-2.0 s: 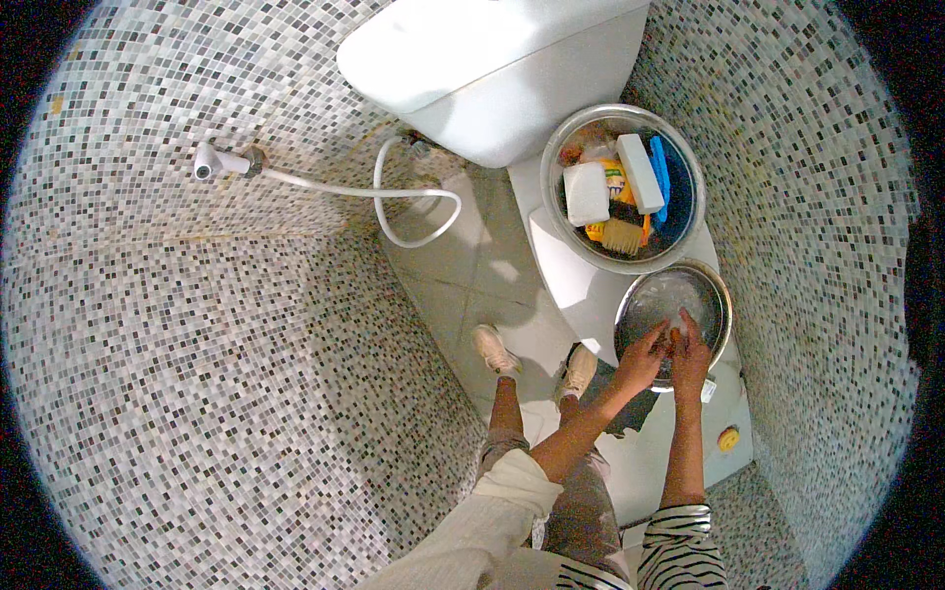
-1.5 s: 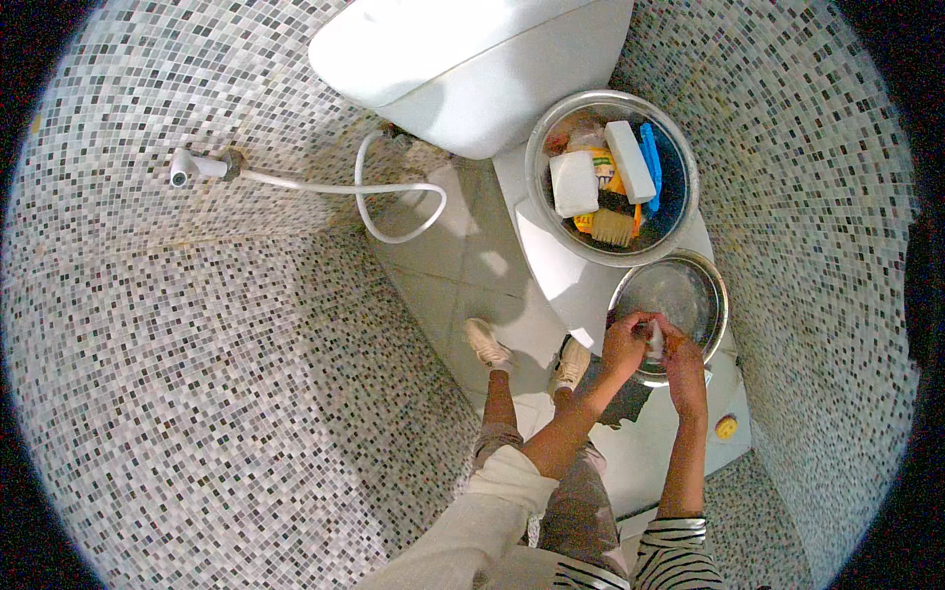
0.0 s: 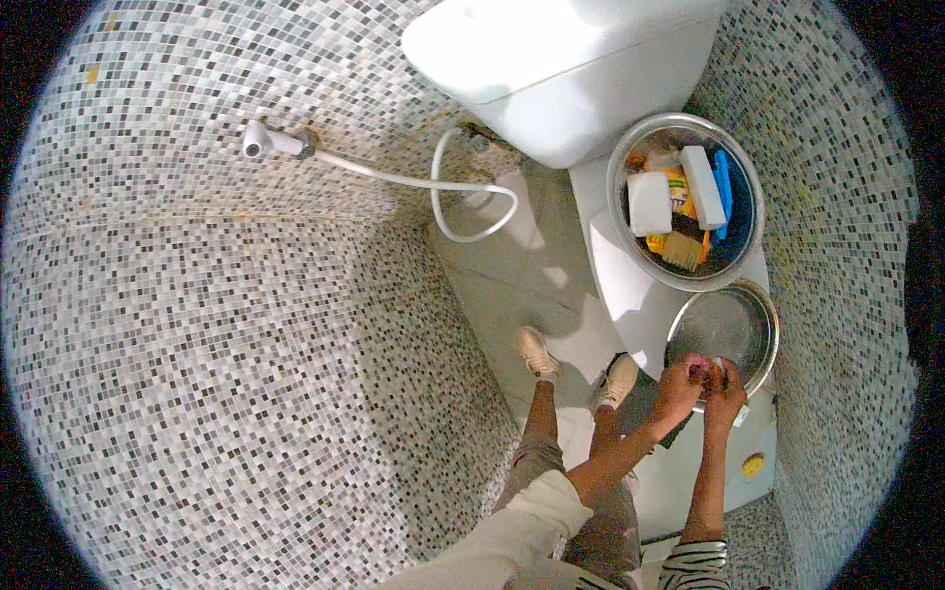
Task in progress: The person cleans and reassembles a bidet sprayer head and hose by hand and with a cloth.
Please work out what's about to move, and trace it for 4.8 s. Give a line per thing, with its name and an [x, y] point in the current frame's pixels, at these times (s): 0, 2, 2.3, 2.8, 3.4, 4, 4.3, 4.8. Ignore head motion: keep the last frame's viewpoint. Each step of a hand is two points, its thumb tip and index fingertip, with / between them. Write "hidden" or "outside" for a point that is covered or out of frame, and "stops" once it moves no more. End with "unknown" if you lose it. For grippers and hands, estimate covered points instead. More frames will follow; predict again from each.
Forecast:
white bidet sprayer with hose: [269, 140] [265, 140] [259, 130] outside [398, 31] [368, 29] [354, 49] [366, 55]
small white sponge: hidden [312, 253] [318, 253] [305, 212] [306, 181] [307, 152] [309, 136] hidden
left hand: [701, 370]/[704, 361] [304, 257]/[311, 247] [309, 257]/[318, 247] [297, 215]/[301, 208] [315, 163]/[310, 141] [295, 190]/[295, 169] [310, 160]/[307, 142] [308, 160]/[306, 137]
right hand: [717, 368]/[720, 360] [300, 151]/[303, 126] [279, 147]/[290, 125] outside/[431, 0] [437, 61]/[471, 56] [392, 61]/[460, 62] [385, 82]/[435, 72] [391, 93]/[452, 88]

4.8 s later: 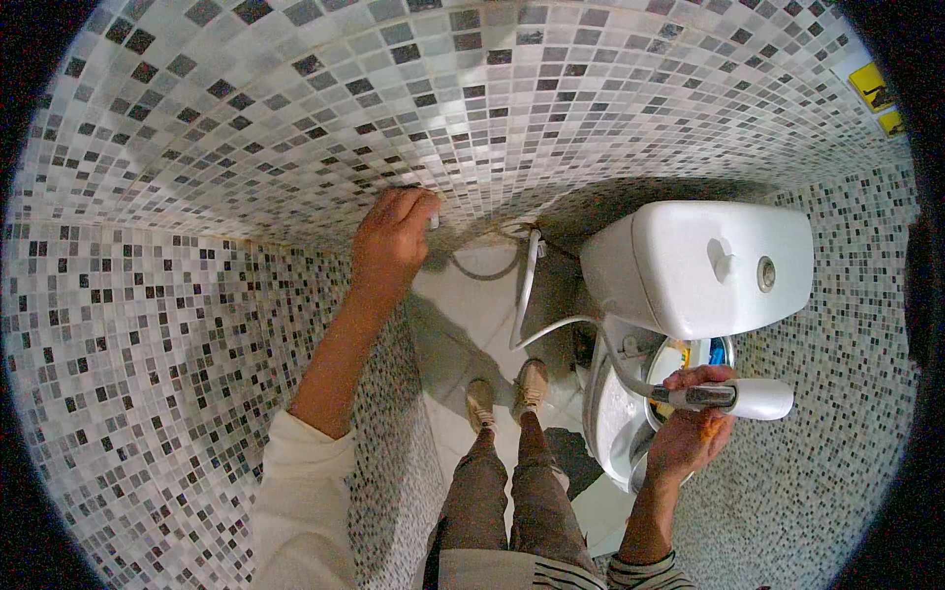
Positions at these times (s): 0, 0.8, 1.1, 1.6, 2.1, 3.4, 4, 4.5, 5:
white bidet sprayer with hose: [744, 398] [742, 406] [719, 380] [458, 286] [440, 287] stops
small white sponge: hidden hidden hidden [392, 213] [427, 214] [408, 216] hidden hidden [401, 212]
left hand: [415, 228]/[433, 202] [411, 224]/[428, 199] [417, 225]/[434, 205] [393, 217]/[388, 206] [413, 231]/[421, 205] [399, 242]/[408, 221] [403, 250]/[410, 228] [410, 266]/[421, 242] [401, 222]/[402, 203]
right hand: [721, 412]/[708, 373] [724, 420]/[711, 379] [683, 395]/[677, 355] [473, 309]/[459, 256] [481, 297]/[460, 268] [471, 302]/[455, 271] [474, 302]/[460, 273] [468, 283]/[457, 269] [475, 304]/[458, 273]

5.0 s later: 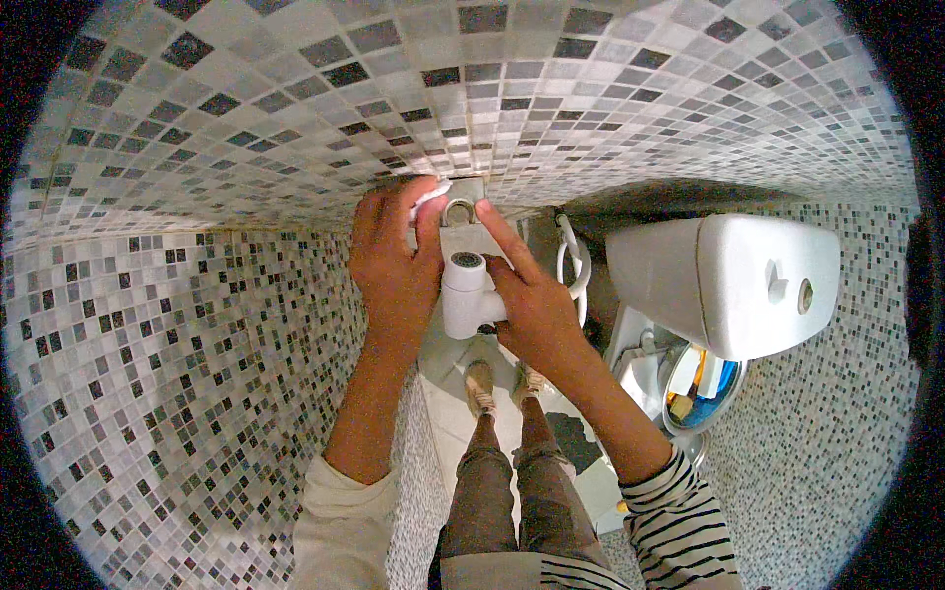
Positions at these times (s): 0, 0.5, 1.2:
small white sponge: [428, 198] [440, 214] [444, 218]
left hand: [427, 210]/[431, 187] [424, 226]/[437, 205] [426, 231]/[440, 210]
right hand: [508, 309]/[490, 273] [504, 289]/[489, 269] [506, 310]/[486, 271]

